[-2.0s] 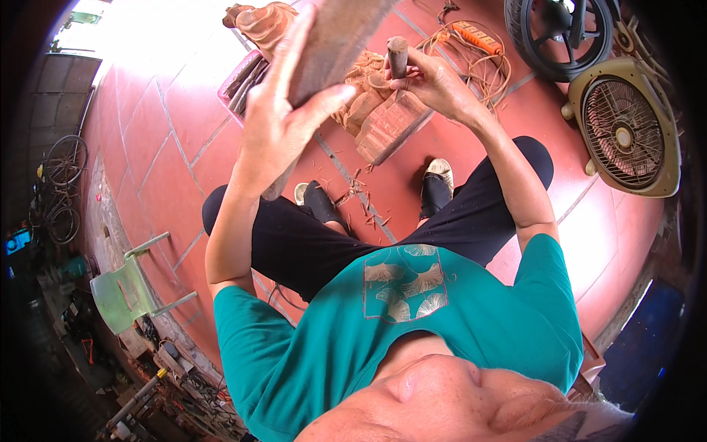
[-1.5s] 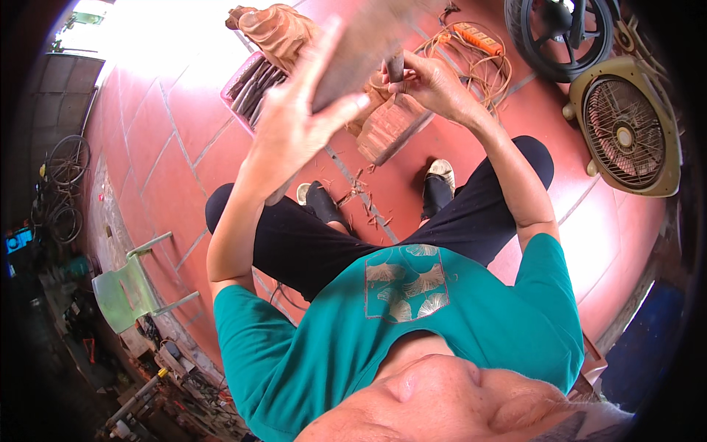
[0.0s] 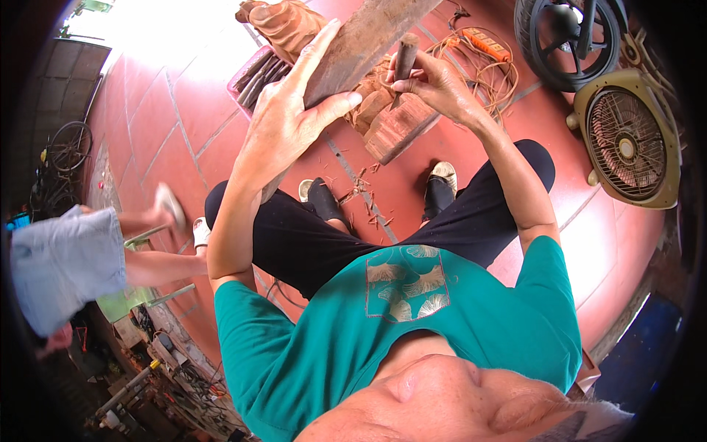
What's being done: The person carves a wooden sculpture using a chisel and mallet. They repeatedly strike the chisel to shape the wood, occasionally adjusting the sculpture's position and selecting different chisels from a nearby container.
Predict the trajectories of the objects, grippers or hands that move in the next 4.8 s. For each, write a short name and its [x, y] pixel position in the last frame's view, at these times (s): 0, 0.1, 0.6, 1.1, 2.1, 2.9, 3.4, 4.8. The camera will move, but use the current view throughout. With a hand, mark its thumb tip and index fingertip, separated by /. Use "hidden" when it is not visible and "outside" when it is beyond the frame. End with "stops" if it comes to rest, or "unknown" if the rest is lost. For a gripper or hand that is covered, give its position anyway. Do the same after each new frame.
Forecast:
flat wooden mallet: [342, 64] [342, 61] [361, 75] [357, 73] [350, 75] [299, 63] [297, 64] [275, 77]
wooden-handled chisel: [403, 71] [401, 73] [398, 84] [395, 84] [396, 88] [405, 77] [392, 88] [396, 76]
left hand: [359, 99]/[333, 23] [357, 98]/[328, 22] [362, 109]/[347, 35] [360, 113]/[346, 40] [361, 116]/[339, 38] [320, 91]/[284, 30] [318, 90]/[284, 34] [288, 81]/[269, 42]
right hand: [394, 85]/[390, 67] [392, 88]/[387, 70] [389, 96]/[385, 80] [387, 98]/[384, 83] [390, 103]/[385, 87] [396, 91]/[394, 77] [385, 106]/[382, 89] [387, 92]/[381, 73]

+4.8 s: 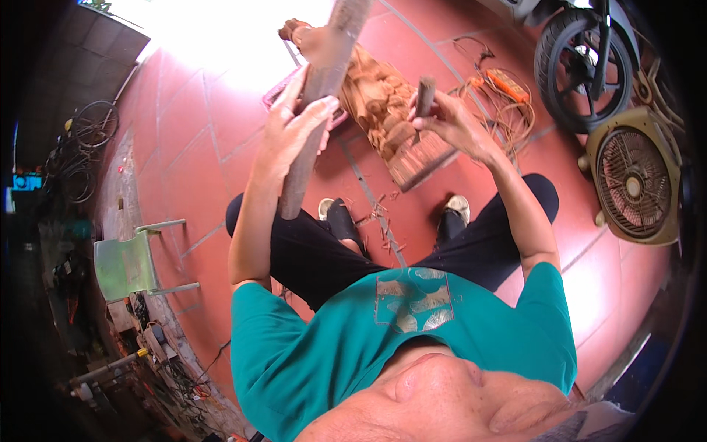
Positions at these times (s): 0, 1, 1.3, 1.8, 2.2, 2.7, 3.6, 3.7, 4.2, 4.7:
flat wooden mallet: [320, 94] [322, 110] [323, 107] [374, 128] [370, 123] [334, 113] [331, 122] [331, 124] [340, 123] [359, 120]
wooden-handled chisel: [423, 108] [405, 126] [403, 125] [404, 136] [402, 131] [398, 129] [453, 125] [458, 128] [454, 133] [453, 135]
left hand: [332, 99]/[317, 62] [336, 119]/[319, 77] [339, 123]/[318, 77] [370, 165]/[355, 97] [370, 160]/[355, 96] [351, 144]/[322, 78] [350, 127]/[333, 77] [353, 125]/[337, 76] [367, 124]/[345, 73] [382, 143]/[361, 82]
right hand: [414, 122]/[410, 104] [399, 140]/[399, 121] [398, 141]/[397, 121] [404, 141]/[396, 126] [399, 138]/[397, 124] [395, 144]/[392, 126] [434, 134]/[445, 117] [439, 137]/[450, 121] [437, 140]/[451, 124] [436, 143]/[449, 128]

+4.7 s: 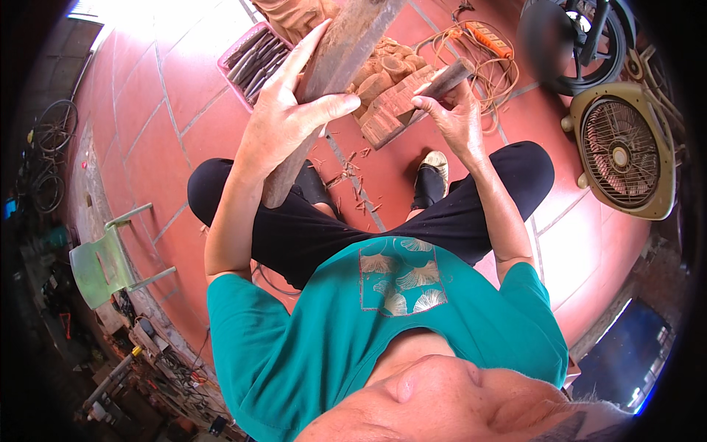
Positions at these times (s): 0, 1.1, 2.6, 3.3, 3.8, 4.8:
flat wooden mallet: [325, 75] [387, 48] [395, 54] [411, 54] [334, 70] [295, 132]
wooden-handled chisel: [435, 90] [421, 85] [420, 84] [418, 83] [436, 79] [400, 108]
left hand: [355, 101]/[326, 31] [466, 52]/outside [440, 80]/outside [474, 59]/outside [364, 84]/[349, 18] [310, 145]/[304, 123]
right hand: [416, 98]/[430, 82] [399, 94]/[416, 74] [400, 92]/[418, 74] [397, 93]/[415, 74] [427, 74]/[428, 73] [390, 124]/[397, 99]

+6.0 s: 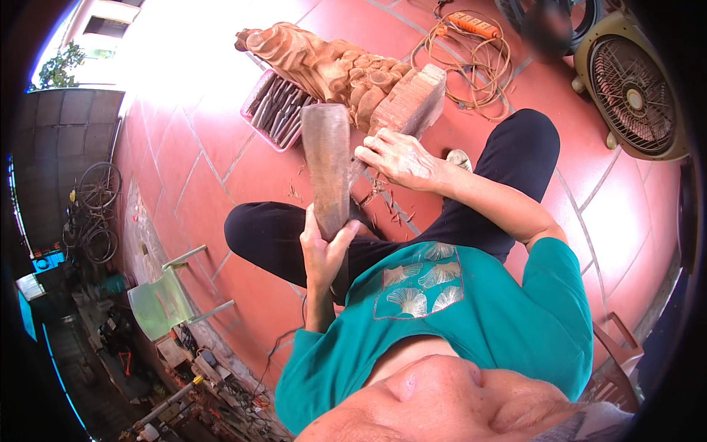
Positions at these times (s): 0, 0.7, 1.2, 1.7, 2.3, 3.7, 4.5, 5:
flat wooden mallet: [330, 193] [314, 166] [322, 168] [322, 169] [324, 168] hidden hidden [325, 169]
wooden-handled chisel: [356, 169] [409, 84] [410, 87] [410, 88] [405, 91] [423, 92] stops
left hand: [350, 220]/[331, 201] [329, 171]/[321, 153] [337, 173]/[332, 164] [338, 173]/[334, 170] [342, 173]/[336, 171] unknown
right hand: [376, 165]/[358, 151] [396, 93]/[400, 79] [396, 98]/[399, 83] [397, 98]/[400, 86] [394, 100]/[398, 88] [416, 89]/[415, 90] [414, 85]/[414, 86] [413, 84]/[413, 80]

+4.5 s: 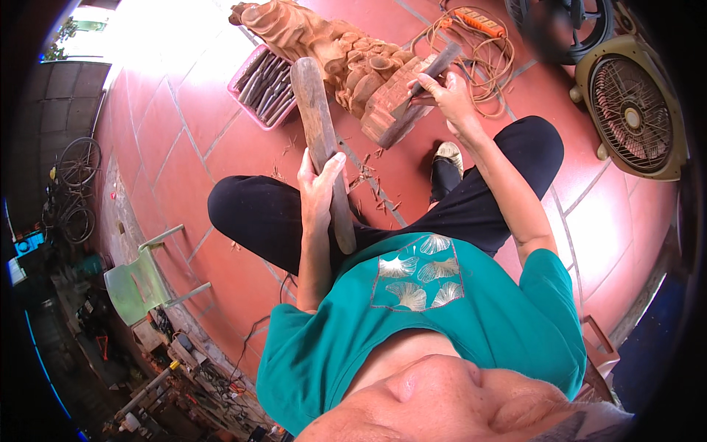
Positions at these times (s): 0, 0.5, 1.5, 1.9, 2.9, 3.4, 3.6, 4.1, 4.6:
flat wooden mallet: hidden [317, 151] [298, 128] [288, 70] [291, 73] [310, 61] [318, 47] [340, 58] [335, 53]
wooden-handled chisel: [426, 77] [425, 77] [423, 45] [400, 51] [389, 52] [386, 51] [387, 52] [385, 56] [383, 57]
right hand: [418, 74]/[417, 75] [418, 73]/[417, 69] [411, 44]/[411, 41] [385, 57]/[394, 48] [375, 62]/[385, 47] [374, 64]/[382, 48] [375, 65]/[380, 49] [371, 68]/[377, 51] [370, 68]/[378, 55]

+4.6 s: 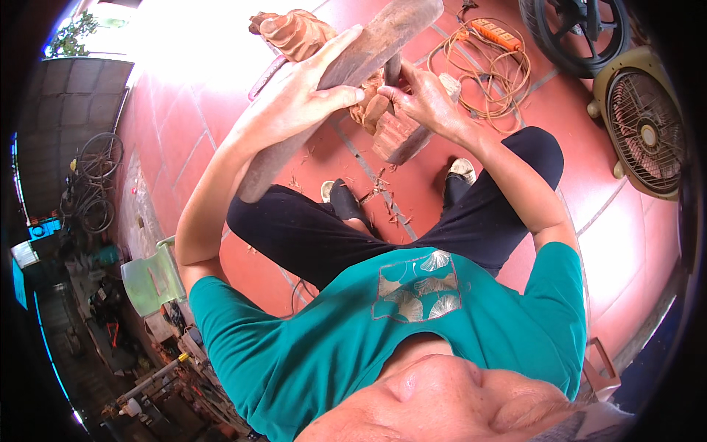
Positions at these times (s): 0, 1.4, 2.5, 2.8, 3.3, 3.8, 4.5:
flat wooden mallet: [339, 80] [316, 58] [324, 82] [327, 77] [326, 54] [320, 50] [356, 100]
wooden-handled chisel: [392, 76] [404, 77] [416, 75] [410, 78] [410, 82] stops
left hand: [356, 89]/[352, 27] [358, 41]/outside [349, 87]/[338, 29] [354, 81]/[337, 13] [361, 56]/outside [356, 49]/outside [371, 113]/[373, 45]
right hand: [379, 88]/[388, 74] [392, 85]/[399, 75] [403, 80]/[407, 74] [398, 85]/[405, 75] [397, 94]/[406, 81] stops

